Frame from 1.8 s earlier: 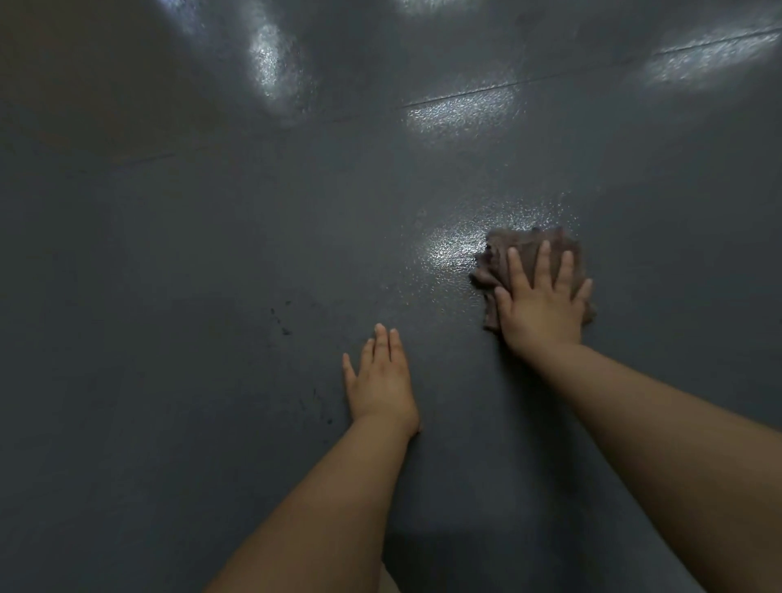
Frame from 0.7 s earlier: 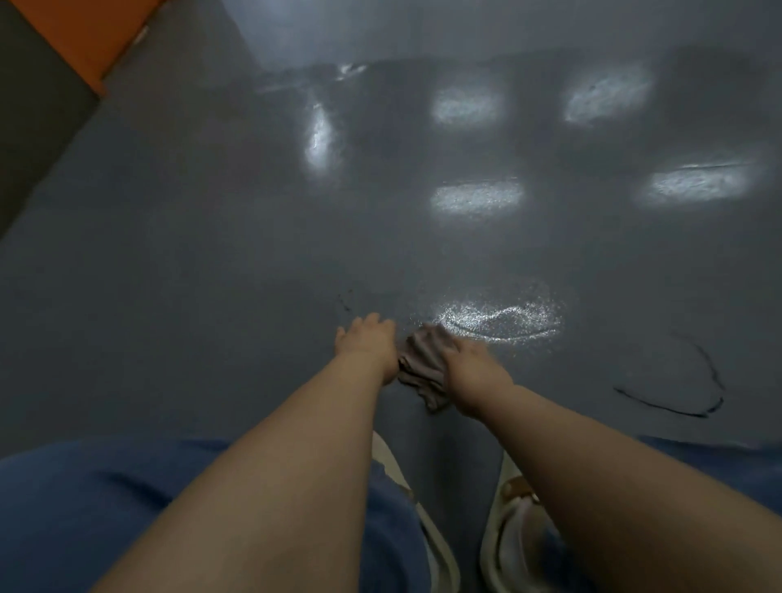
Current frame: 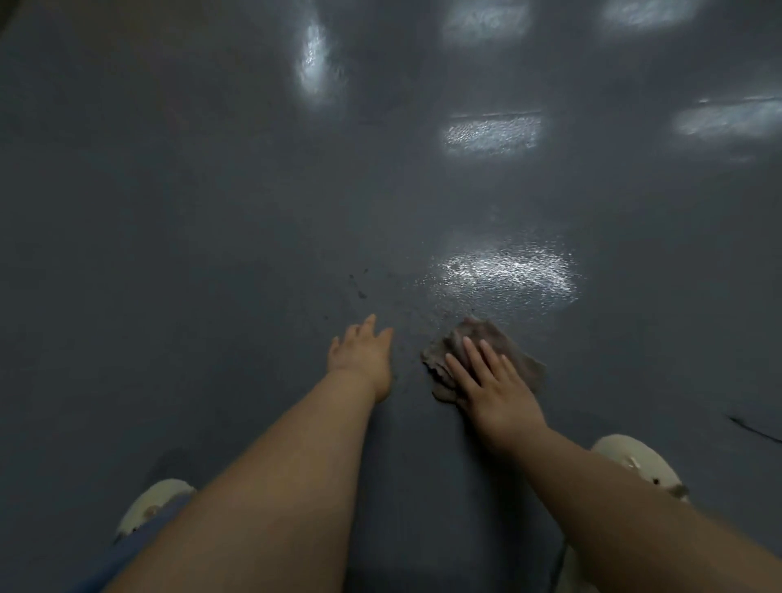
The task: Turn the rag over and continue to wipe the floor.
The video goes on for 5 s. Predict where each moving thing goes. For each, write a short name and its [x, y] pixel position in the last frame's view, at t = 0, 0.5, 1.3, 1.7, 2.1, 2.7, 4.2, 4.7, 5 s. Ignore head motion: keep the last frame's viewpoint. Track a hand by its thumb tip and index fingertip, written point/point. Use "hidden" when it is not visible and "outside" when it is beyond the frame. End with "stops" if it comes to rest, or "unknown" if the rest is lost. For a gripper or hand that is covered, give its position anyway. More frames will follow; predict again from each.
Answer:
brown cloth rag: [480, 362] [456, 303] [405, 267] [322, 324] [361, 253] [292, 259] [142, 297] [239, 271] [117, 355]
left hand: [379, 365]/[387, 321] [311, 365]/[321, 306] [267, 348]/[256, 297] [254, 339]/[239, 291] [214, 329]/[203, 288] [188, 325]/[183, 292] [173, 262]/[139, 258] [283, 264]/[270, 231] [151, 318]/[120, 312]
right hand: [454, 387]/[452, 369] [417, 317]/[421, 286] [373, 273]/[378, 244] [314, 349]/[312, 336] [330, 255]/[341, 228] [263, 269]/[270, 247] [290, 284]/[303, 252] [289, 289]/[302, 257] [289, 290]/[300, 256]

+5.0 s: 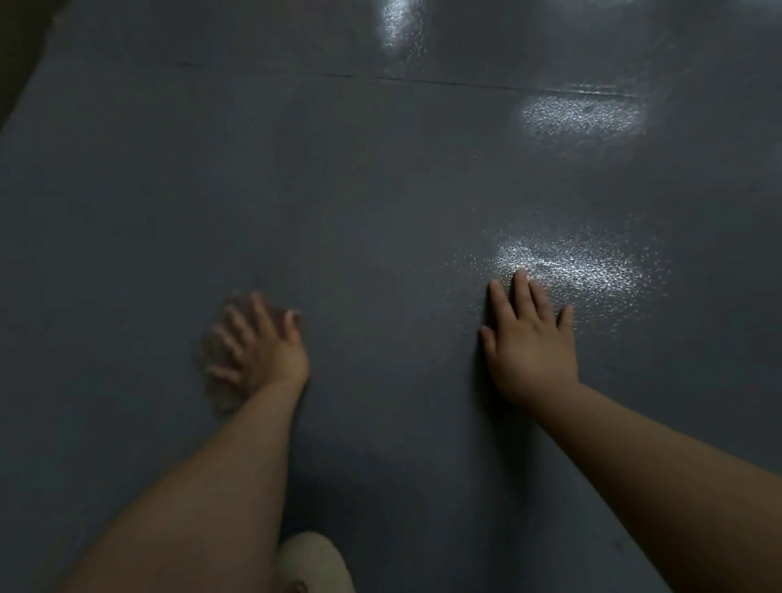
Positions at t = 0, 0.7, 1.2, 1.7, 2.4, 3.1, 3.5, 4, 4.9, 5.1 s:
brown cloth rag: [244, 352] [424, 403] [308, 450] [476, 471] [593, 510] [666, 530] [705, 588] outside outside outside
left hand: [287, 312]/[250, 296] [486, 435]/[470, 375] [352, 394]/[300, 391] [541, 500]/[524, 432] [688, 576]/[624, 502] [752, 545]/[701, 479] outside/[765, 569] outside outside outside/[762, 557]
right hand: [483, 318]/[498, 272] [542, 402]/[550, 350] [585, 447]/[583, 392] [608, 475]/[602, 417] [664, 493]/[645, 439] [757, 516]/[731, 468] outside outside outside outside

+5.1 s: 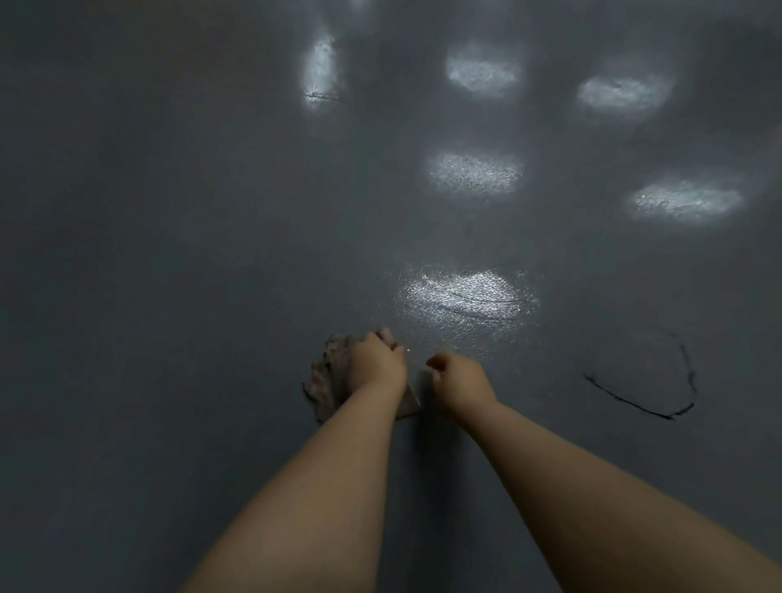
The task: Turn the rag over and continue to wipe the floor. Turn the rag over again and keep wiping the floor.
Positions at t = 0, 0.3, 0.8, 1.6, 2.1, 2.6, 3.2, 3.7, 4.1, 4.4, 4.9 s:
brown cloth rag: [357, 378] [361, 378] [450, 319] [463, 361] [452, 358] [412, 388] [618, 386] [492, 346] [647, 328] [654, 357] [666, 383]
left hand: [397, 344]/[380, 344] [377, 354]/[379, 364] [386, 325]/[385, 317] [388, 345]/[371, 339] [380, 439]/[329, 373] [372, 438]/[334, 378] [482, 439]/[462, 362] [481, 402]/[455, 348] [553, 487]/[525, 385] [550, 492]/[529, 392] [552, 494]/[528, 391]
right hand: [434, 368]/[429, 360] [410, 369]/[400, 365] [503, 323]/[504, 314] [526, 310]/[561, 289] [427, 343]/[461, 317] [371, 436]/[360, 390] [559, 383]/[575, 349] [455, 380]/[442, 335] [600, 326]/[613, 296] [595, 346]/[611, 318] [637, 385]/[639, 348]

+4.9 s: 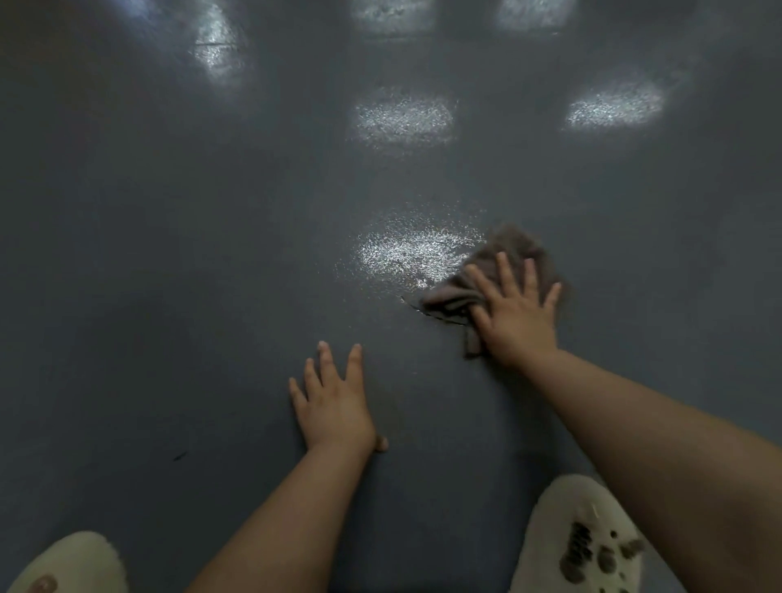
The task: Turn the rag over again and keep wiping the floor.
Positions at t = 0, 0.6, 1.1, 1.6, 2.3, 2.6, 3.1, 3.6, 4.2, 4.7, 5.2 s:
brown cloth rag: [499, 293] [407, 366] [572, 365] [631, 449] [593, 386] [584, 357] [682, 335] [686, 314] [711, 243] [734, 264] [747, 247]
left hand: [386, 438]/[351, 337] [367, 422]/[340, 347] [471, 480]/[441, 379] [605, 579]/[571, 442] [561, 474]/[545, 397] [537, 407]/[521, 346] [580, 370]/[565, 295] [664, 354]/[639, 267] [657, 369]/[628, 268] [656, 367]/[628, 268] [663, 369]/[630, 268]
right hand: [471, 303]/[470, 263] [360, 435]/[344, 384] [537, 401]/[535, 352] [650, 483]/[626, 475] [599, 402]/[605, 379] [534, 368]/[565, 330] [665, 329]/[692, 297] [665, 307]/[669, 265] [672, 238]/[703, 199] [699, 259]/[747, 235] [727, 242]/[753, 210]

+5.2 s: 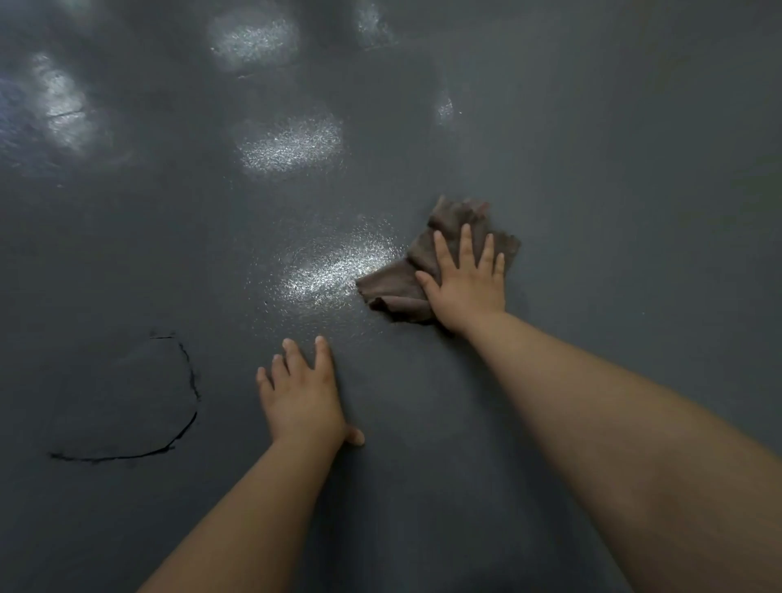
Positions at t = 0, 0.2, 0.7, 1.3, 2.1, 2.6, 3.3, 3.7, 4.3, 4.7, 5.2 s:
brown cloth rag: [442, 268] [495, 305] [380, 451] [457, 483] [450, 578] [468, 557] outside outside outside outside outside
left hand: [365, 434]/[315, 329] [366, 432]/[319, 330] [339, 551]/[296, 426] outside/[273, 508] outside outside outside outside outside outside outside
right hand: [419, 269]/[440, 228] [472, 311]/[499, 273] [362, 497]/[374, 448] [406, 503]/[437, 443] outside/[442, 539] [443, 568]/[473, 510] outside outside/[183, 569] outside/[496, 552] outside outside

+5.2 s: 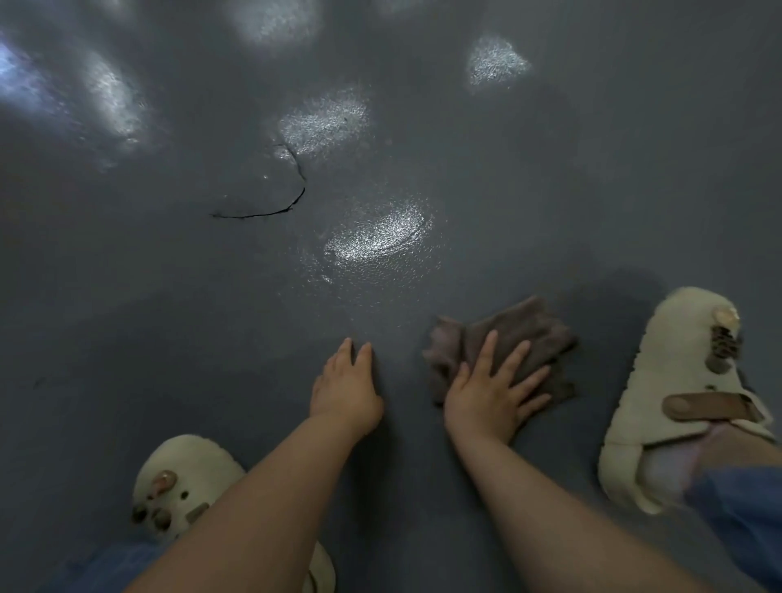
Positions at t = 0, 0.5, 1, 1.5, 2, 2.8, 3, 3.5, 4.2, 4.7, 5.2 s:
brown cloth rag: [501, 357] [395, 356] [386, 426] [392, 418] [386, 363] [312, 363] [322, 354] [217, 340] [256, 337] [146, 343] [286, 394]
left hand: [373, 389]/[364, 334] [379, 403]/[355, 365] [344, 451]/[314, 344] [358, 459]/[331, 368] [348, 371]/[333, 321] [286, 381]/[281, 352] [339, 354]/[331, 312] [221, 311]/[183, 274] [282, 325]/[268, 279] [153, 317]/[106, 301] [309, 398]/[295, 360]
right hand: [458, 368]/[485, 337] [385, 398]/[379, 358] [431, 408]/[416, 398] [404, 395]/[390, 377] [398, 358]/[404, 329] [295, 330]/[302, 292] [340, 325]/[351, 307] [292, 327]/[319, 311] [298, 334]/[313, 302] [295, 335]/[314, 313] [293, 323]/[313, 304]

